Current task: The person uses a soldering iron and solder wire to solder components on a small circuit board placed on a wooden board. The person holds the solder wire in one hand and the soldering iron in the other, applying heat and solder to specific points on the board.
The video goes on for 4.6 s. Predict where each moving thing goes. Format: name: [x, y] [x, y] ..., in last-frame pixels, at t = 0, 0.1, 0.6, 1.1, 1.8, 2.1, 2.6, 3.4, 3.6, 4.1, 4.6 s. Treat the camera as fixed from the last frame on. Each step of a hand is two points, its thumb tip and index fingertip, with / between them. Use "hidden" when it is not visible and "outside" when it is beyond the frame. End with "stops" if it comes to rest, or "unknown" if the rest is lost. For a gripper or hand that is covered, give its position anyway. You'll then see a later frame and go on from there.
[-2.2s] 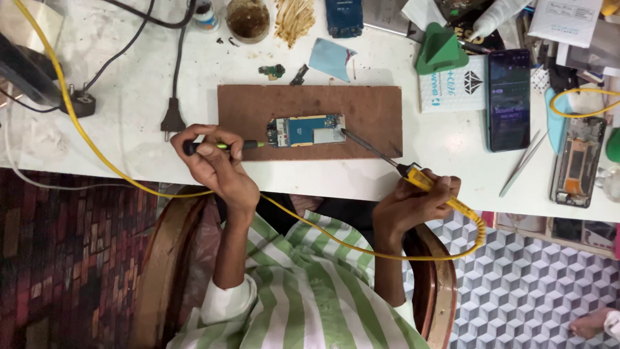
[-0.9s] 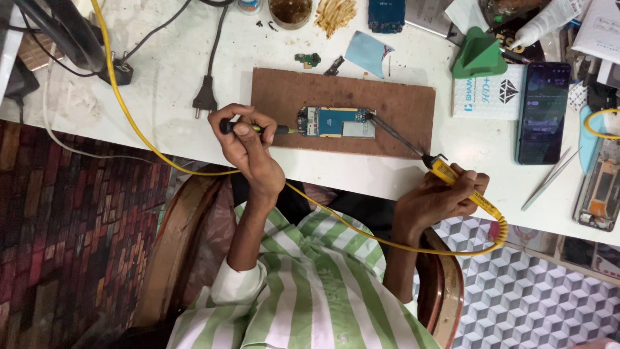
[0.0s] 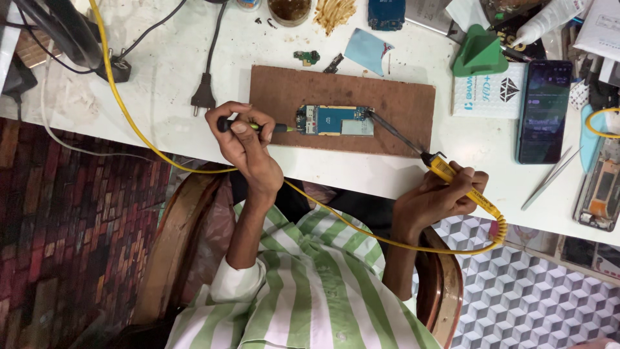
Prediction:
yellow soldering iron: [442, 169] [441, 169] [438, 173] [432, 182] [442, 175] [443, 174] [442, 174] [453, 158] [451, 141] [441, 86] [461, 74]
left hand: [235, 124]/[246, 111] [236, 124]/[246, 111] [236, 122]/[246, 107] [235, 122]/[245, 108] [236, 121]/[248, 107] [235, 119]/[247, 105] [238, 120]/[249, 105] [235, 123]/[245, 95] stops
right hand: [473, 170]/[453, 181] [474, 170]/[454, 182] [469, 175]/[454, 184] [463, 187]/[450, 193] [474, 177]/[456, 184] [478, 178]/[458, 183] [473, 172]/[458, 184] [485, 148]/[468, 163] [477, 129]/[496, 139] [428, 67]/[444, 82] [448, 64]/[487, 49]

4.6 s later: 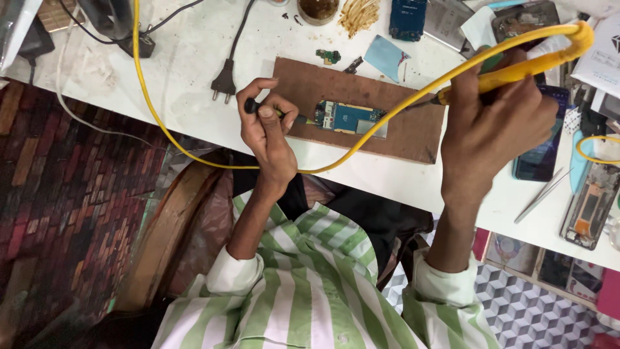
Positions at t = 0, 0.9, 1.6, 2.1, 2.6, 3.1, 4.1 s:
yellow soldering iron: [480, 84] [491, 183] [468, 170] [467, 169] [493, 176] [467, 170] [461, 169]
right hand: [468, 75]/[506, 64] [528, 183]/[499, 193] [504, 168]/[477, 175] [499, 167]/[479, 176] [524, 179]/[499, 175] [499, 173]/[475, 179] [495, 169]/[470, 178]

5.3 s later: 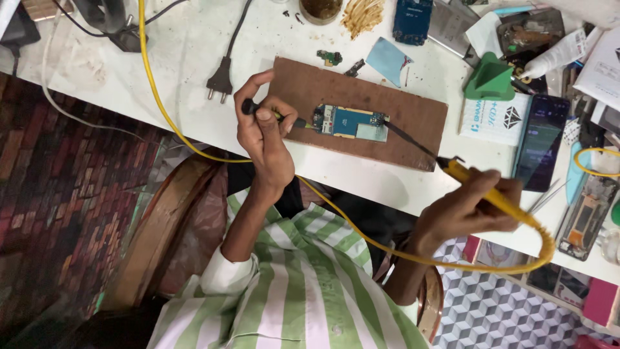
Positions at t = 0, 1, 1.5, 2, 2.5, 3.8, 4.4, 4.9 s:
yellow soldering iron: [463, 175] [478, 110] [472, 122] [466, 140] [484, 110] [465, 122] [467, 139] [464, 132]
black and green screwdriver: [277, 115] [286, 104] [285, 104] [284, 104] [284, 102] [280, 101] stops
left hand: [262, 109]/[270, 76] [282, 92]/[285, 77] [281, 95]/[286, 78] [281, 98]/[284, 79] [278, 90]/[284, 72] [275, 89]/[282, 81] stops
right hand: [498, 176]/[490, 182] [493, 92]/[509, 110] [463, 114]/[467, 139] [464, 123]/[483, 130] [465, 94]/[466, 123] [456, 94]/[473, 99] [465, 109]/[474, 128] [459, 104]/[472, 125]

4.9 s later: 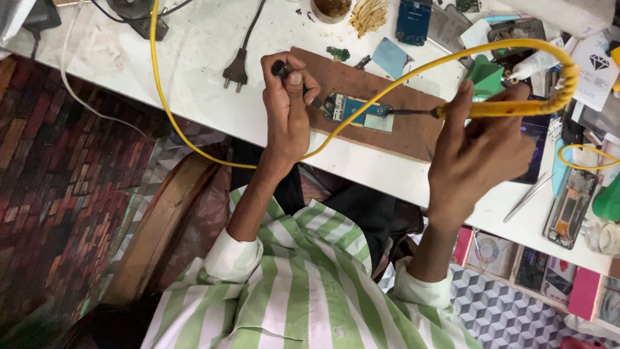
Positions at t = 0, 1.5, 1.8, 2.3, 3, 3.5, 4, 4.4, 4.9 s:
yellow soldering iron: [473, 110] [539, 151] [509, 153] [473, 162] [476, 165] [479, 167] [504, 159] [488, 165] [478, 162]
black and green screwdriver: [298, 86] [304, 86] [306, 87] [345, 61] [312, 78] [321, 80] [319, 79] [348, 81] [342, 94]
left hand: [295, 72]/[303, 69] [300, 60]/[300, 64] [309, 74]/[305, 75] [354, 54]/[359, 45] [311, 71]/[321, 64] [323, 70]/[330, 67] [317, 68]/[334, 32] [356, 76]/[374, 51] [349, 85]/[365, 55]
right hand: [468, 83]/[479, 102] [589, 155]/[551, 151] [548, 158]/[504, 158] [503, 165]/[477, 162] [512, 173]/[484, 165] [508, 174]/[481, 170] [540, 169]/[506, 161] [464, 167]/[512, 170] [504, 169]/[478, 166]

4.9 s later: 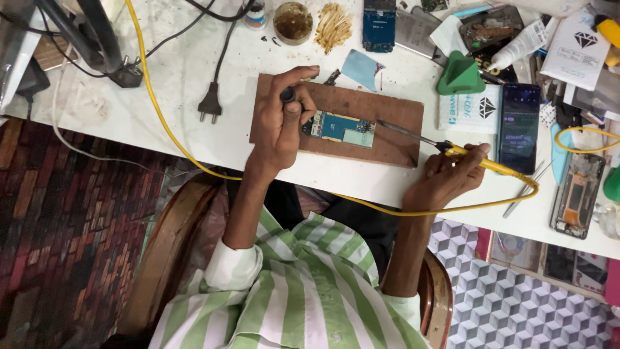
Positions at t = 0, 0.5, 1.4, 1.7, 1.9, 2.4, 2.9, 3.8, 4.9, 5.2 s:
black and green screwdriver: [295, 108] [291, 104] [286, 99] stops
left hand: [297, 100]/[313, 69] [288, 100]/[308, 70] stops
right hand: [482, 156]/[460, 156] [443, 164]/[480, 152] [448, 166]/[479, 145] [446, 162]/[482, 146] [448, 163]/[483, 146] [444, 164]/[483, 145] [464, 152]/[495, 138] [466, 153]/[489, 135] [456, 148]/[482, 132] [476, 147]/[463, 147]

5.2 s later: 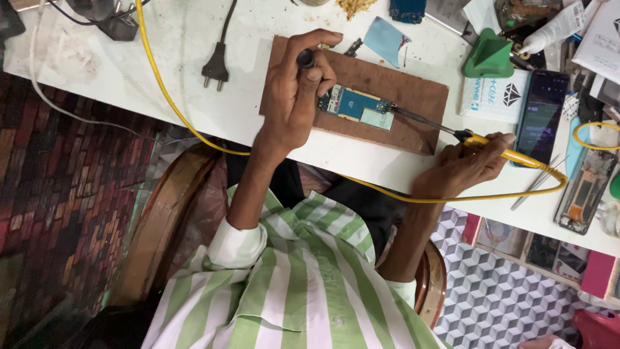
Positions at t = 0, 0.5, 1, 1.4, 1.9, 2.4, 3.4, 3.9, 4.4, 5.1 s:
yellow soldering iron: [476, 142] [476, 142] [470, 142] [482, 155] [494, 104] outside [434, 26] [449, 13] [439, 22] [425, 31]
black and green screwdriver: [312, 75] [310, 73] [310, 71] [308, 69] [306, 82] [310, 82] [292, 67] stops
small blue circuit board with silver shield: [357, 107] [357, 107] [357, 107] [358, 105] [361, 94] stops
left hand: [317, 70]/[337, 36] [316, 69]/[335, 34] [314, 65]/[336, 28] [308, 60]/[331, 29] [306, 75]/[314, 23] [307, 78]/[318, 27] [285, 64]/[302, 15] [285, 61]/[297, 11] [280, 59]/[294, 12] [280, 64]/[300, 19]
right hand: [509, 143]/[489, 140] [512, 147]/[490, 138] [500, 142]/[482, 142] [514, 171]/[488, 153] [518, 115]/[509, 103] outside [453, 27]/[449, 34] [465, 12]/[456, 21] [457, 24]/[453, 35] [440, 29]/[435, 37]

